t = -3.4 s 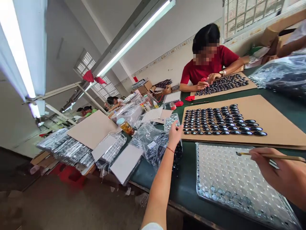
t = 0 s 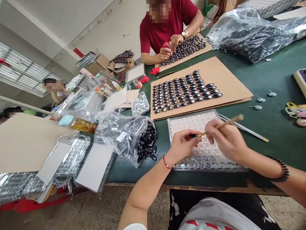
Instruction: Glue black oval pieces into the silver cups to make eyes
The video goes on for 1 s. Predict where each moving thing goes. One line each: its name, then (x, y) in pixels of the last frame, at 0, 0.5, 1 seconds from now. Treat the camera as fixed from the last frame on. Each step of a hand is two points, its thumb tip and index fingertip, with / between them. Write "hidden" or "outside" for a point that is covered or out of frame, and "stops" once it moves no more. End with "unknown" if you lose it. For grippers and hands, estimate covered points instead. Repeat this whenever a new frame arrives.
wooden pick-up stick: (221, 125) (227, 102) (231, 85)
black oval piece: (195, 135) (196, 137) (214, 95)
left hand: (204, 138)/(203, 135) (195, 134)/(198, 128) (158, 147)/(155, 141)

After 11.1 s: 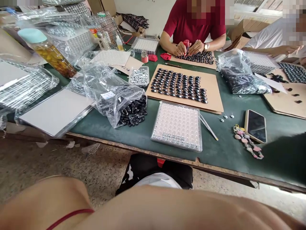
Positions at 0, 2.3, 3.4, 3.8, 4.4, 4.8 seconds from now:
wooden pick-up stick: hidden (197, 133) (193, 116) (196, 112) (207, 115) (213, 114)

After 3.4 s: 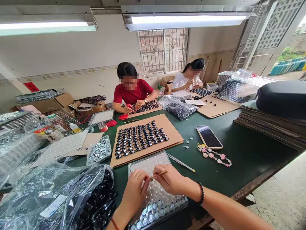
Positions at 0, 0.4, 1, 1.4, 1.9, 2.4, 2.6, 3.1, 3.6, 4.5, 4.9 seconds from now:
wooden pick-up stick: (161, 174) (161, 167) (169, 165) (172, 163) (171, 162) (167, 176) (165, 177) (163, 181) (154, 168) (164, 133) (160, 124)
black oval piece: hidden hidden hidden hidden (129, 172) (148, 181) (149, 182) (149, 183) (149, 183) (159, 139) (161, 129)
small silver cup: hidden (150, 178) (151, 176) (153, 173) (153, 172) (150, 179) (151, 180) (151, 181) hidden hidden hidden
left hand: (149, 179)/(149, 183) (146, 174)/(147, 182) (146, 175)/(146, 172) (103, 179)/(104, 171) (130, 174)/(134, 173) (152, 182)/(154, 180) (155, 183)/(155, 178) (155, 183)/(155, 178) (155, 184)/(156, 179) (112, 201)/(112, 195) (110, 205)/(112, 200)
right hand: (154, 175)/(155, 179) (155, 168)/(156, 174) (161, 168)/(160, 173) (163, 166)/(163, 169) (163, 165)/(162, 169) (158, 177)/(155, 181) (157, 179)/(155, 183) (155, 181)/(155, 186) (154, 172)/(156, 177) (160, 140)/(160, 139) (162, 128)/(161, 128)

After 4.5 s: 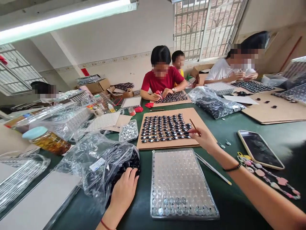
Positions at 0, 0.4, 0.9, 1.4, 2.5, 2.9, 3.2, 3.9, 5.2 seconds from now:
wooden pick-up stick: (195, 127) (188, 116) (195, 120) (188, 148) (193, 172) (191, 170) (191, 170) (198, 159) (199, 163)
black oval piece: (188, 132) (188, 122) (190, 124) hidden hidden hidden hidden hidden hidden
black oval piece: hidden hidden (122, 172) (151, 161) (161, 170) (167, 170) (166, 168) (161, 164) (124, 133)
small silver cup: hidden hidden hidden hidden (175, 169) (176, 166) (178, 167) (179, 162) (182, 167)
left hand: (137, 176)/(137, 170) (136, 178)/(137, 174) (127, 160)/(128, 162) (154, 154)/(153, 150) (166, 158)/(169, 156) (176, 167)/(176, 161) (176, 165)/(176, 171) (173, 163)/(172, 163) (132, 127)/(130, 126)
right hand: (189, 133)/(189, 133) (190, 121)/(188, 121) (192, 123)/(190, 123) (188, 155)/(186, 160) (186, 172)/(181, 173) (186, 169)/(181, 171) (186, 170)/(181, 172) (191, 161)/(189, 166) (193, 163)/(191, 170)

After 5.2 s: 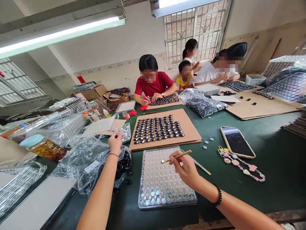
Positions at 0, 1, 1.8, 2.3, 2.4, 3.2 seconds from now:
wooden pick-up stick: (177, 157) (175, 155) (175, 167) (175, 169) (174, 170) (167, 155)
black oval piece: (116, 136) (145, 161) (161, 166) stops
left hand: (123, 131)/(122, 130) (151, 152)/(151, 153) (166, 170)/(167, 164) (166, 168)/(166, 163) (165, 167)/(166, 163) (165, 165)/(167, 166)
right hand: (171, 157)/(171, 164) (170, 155)/(169, 162) (168, 167)/(166, 170) (168, 168)/(166, 171) (167, 169)/(166, 172) (165, 160)/(165, 164)

